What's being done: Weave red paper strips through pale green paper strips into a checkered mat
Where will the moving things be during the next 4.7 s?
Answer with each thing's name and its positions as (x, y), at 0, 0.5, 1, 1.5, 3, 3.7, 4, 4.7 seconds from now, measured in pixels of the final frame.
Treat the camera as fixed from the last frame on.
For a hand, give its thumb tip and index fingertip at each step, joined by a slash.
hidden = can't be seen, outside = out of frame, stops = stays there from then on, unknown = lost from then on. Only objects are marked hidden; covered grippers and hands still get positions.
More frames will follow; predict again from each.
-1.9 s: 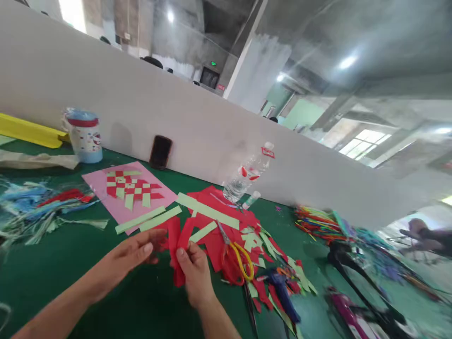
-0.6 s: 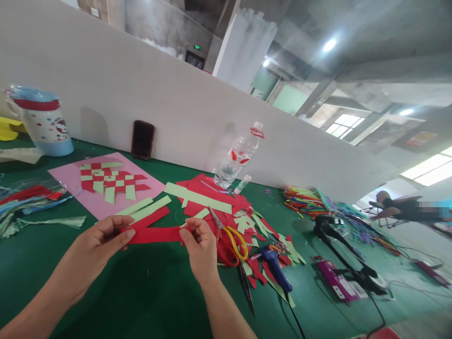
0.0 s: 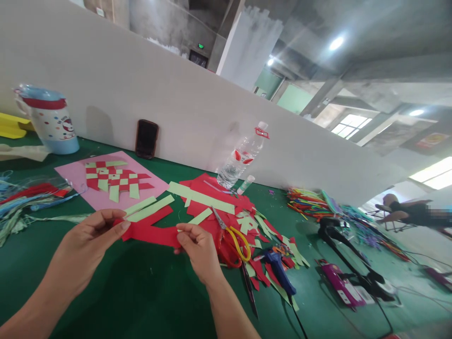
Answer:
folded red paper strip: (154, 235) (143, 232) (144, 271) (153, 271) (133, 294) (130, 275) (141, 276) (159, 267)
folded pale green paper strip: (201, 218) (201, 218) (201, 218) (201, 218) (201, 218) (186, 239) (179, 249) (187, 258)
left hand: (133, 221)/(123, 215) (148, 230)/(148, 228) (159, 243)/(158, 258) (167, 262)/(160, 273) (157, 255)/(145, 261) (147, 235)/(146, 233) (149, 235)/(149, 234) (147, 241)/(141, 241)
right hand: (174, 232)/(174, 230) (156, 250)/(159, 252) (167, 236)/(166, 235) (166, 237)/(170, 241) (184, 230)/(175, 225) (191, 226)/(188, 228) (180, 229)/(181, 230) (180, 234)/(181, 234)

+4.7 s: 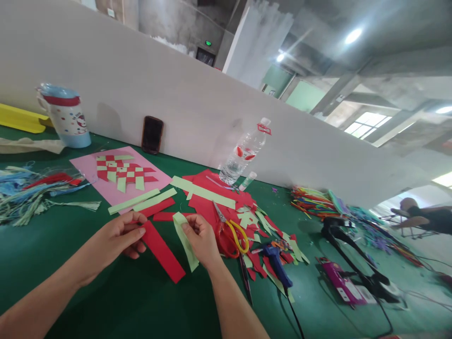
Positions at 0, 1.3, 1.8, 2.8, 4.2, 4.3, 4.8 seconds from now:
folded red paper strip: (161, 250) (139, 270) (138, 270) (136, 269) (138, 267) stops
folded pale green paper strip: (186, 241) (186, 280) (187, 277) (175, 262) (171, 252) (170, 252) (161, 257)
left hand: (150, 226)/(145, 226) (110, 282)/(122, 262) (113, 286)/(123, 261) (109, 279)/(118, 255) (106, 283)/(112, 258) (108, 284)/(113, 258) (117, 282)/(122, 255)
right hand: (181, 222)/(182, 223) (209, 284)/(198, 280) (157, 297)/(174, 289) (168, 306)/(168, 285) (185, 278)/(178, 278) (183, 278)/(177, 277) (181, 277)/(175, 278)

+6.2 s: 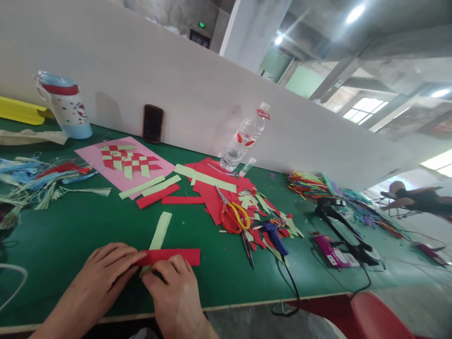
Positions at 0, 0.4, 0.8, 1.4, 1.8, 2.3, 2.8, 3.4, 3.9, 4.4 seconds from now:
folded red paper strip: (169, 257) (165, 257) (159, 261) (160, 258) (163, 257) (170, 260) (172, 262) (166, 262) (167, 263) (170, 263)
folded pale green paper strip: (159, 237) (157, 241) (148, 228) (155, 230) (158, 227) stops
left hand: (138, 270)/(145, 255) (143, 277)/(161, 252) (144, 268)/(155, 249) (135, 264)/(150, 250) (129, 296)/(145, 265) (141, 301)/(155, 262) (138, 318)/(151, 265) (127, 307)/(144, 269) (125, 305)/(142, 268) (126, 303)/(144, 268)
right hand: (144, 276)/(144, 277) (172, 265)/(166, 259) (172, 269)/(165, 263) (173, 268)/(165, 263) (173, 268)/(165, 263) (162, 241)/(151, 237) (155, 242)/(147, 238) (149, 260)/(146, 238) (154, 265)/(146, 243) (154, 267)/(147, 244)

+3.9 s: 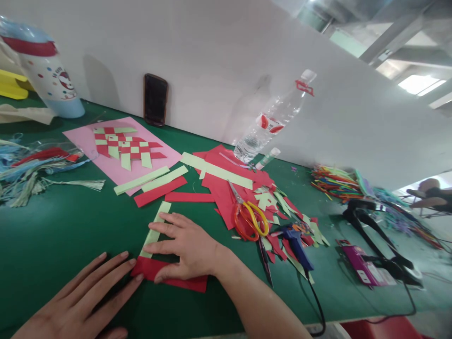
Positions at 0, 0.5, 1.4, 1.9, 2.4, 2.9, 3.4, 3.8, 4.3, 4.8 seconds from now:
folded pale green paper strip: (155, 230) (156, 230) (146, 236) stops
folded pale green paper strip: (165, 179) (165, 179) (165, 179) (165, 179) (165, 179) (161, 181) (166, 178) (187, 221) (232, 224) (217, 263)
folded red paper strip: (189, 198) (189, 198) (184, 206) (186, 206) (194, 206) (200, 209) (207, 213) stops
folded pale green paper strip: (141, 180) (141, 180) (141, 180) (141, 180) (141, 180) (141, 180) (141, 180) (164, 193) (178, 186) (178, 186)
left hand: (121, 319)/(139, 280) (122, 316)/(142, 279) (127, 321)/(143, 285) (129, 319)/(144, 288) (133, 322)/(147, 287) (134, 325)/(147, 285) (133, 321)/(145, 285) (135, 312)/(145, 280) (133, 274)/(153, 260) (138, 270)/(146, 269)
right hand: (153, 278)/(145, 249) (154, 280)/(146, 250) (189, 207)/(183, 200) (188, 208)/(188, 199) (194, 208)/(197, 197) (176, 180)/(172, 172) (180, 176)/(183, 168) (213, 213)/(216, 216) (235, 247)/(234, 247) (223, 287)/(223, 288)

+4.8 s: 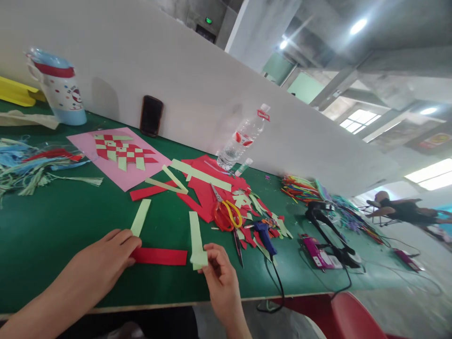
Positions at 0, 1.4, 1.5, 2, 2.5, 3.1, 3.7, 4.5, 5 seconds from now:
folded red paper strip: (160, 256) (150, 258) (151, 258) (150, 261) (155, 254) (155, 254) (154, 253) (151, 255) (131, 255)
folded pale green paper strip: (197, 242) (165, 265) (164, 265) (166, 262) (143, 267) (154, 235) (152, 236) (150, 230) (150, 230)
left hand: (129, 253)/(135, 254) (130, 255)/(129, 259) (128, 256)/(129, 259) (127, 259)/(126, 256) (121, 253)/(127, 254) (122, 255)/(126, 260) (122, 253)/(128, 255) (125, 253)/(133, 256) (124, 253)/(133, 256)
right hand: (201, 258)/(201, 263) (174, 299)/(162, 299) (173, 298)/(161, 300) (171, 296)/(161, 301) (151, 279)/(141, 281) (148, 251)/(147, 269) (128, 287)/(132, 267) (141, 259)/(135, 260) (138, 258)/(140, 255)

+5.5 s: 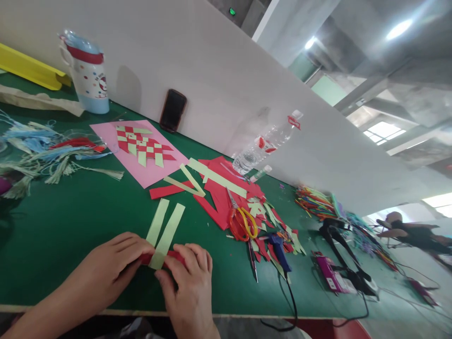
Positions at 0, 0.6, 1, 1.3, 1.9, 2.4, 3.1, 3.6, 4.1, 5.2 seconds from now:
folded red paper strip: (172, 258) (173, 259) (169, 259) (170, 260) (201, 260) (168, 255) stops
folded pale green paper strip: (167, 235) (171, 226) (162, 228) (161, 231) (164, 227) (162, 230) (162, 229) (164, 226) stops
left hand: (143, 255)/(151, 260) (155, 261)/(172, 254) (156, 263)/(166, 245) (140, 280)/(155, 255) (137, 294)/(153, 258) (140, 295)/(149, 258) (138, 294)/(148, 260) (139, 285)/(147, 258) (139, 283)/(146, 260) (138, 281)/(147, 259)
right hand: (162, 263)/(164, 260) (179, 264)/(172, 257) (173, 265)/(173, 259) (174, 263)/(173, 258) (157, 272)/(152, 252) (159, 273)/(152, 255) (154, 264)/(150, 257) (157, 261)/(149, 257) (152, 262)/(144, 261) (148, 269)/(147, 252)

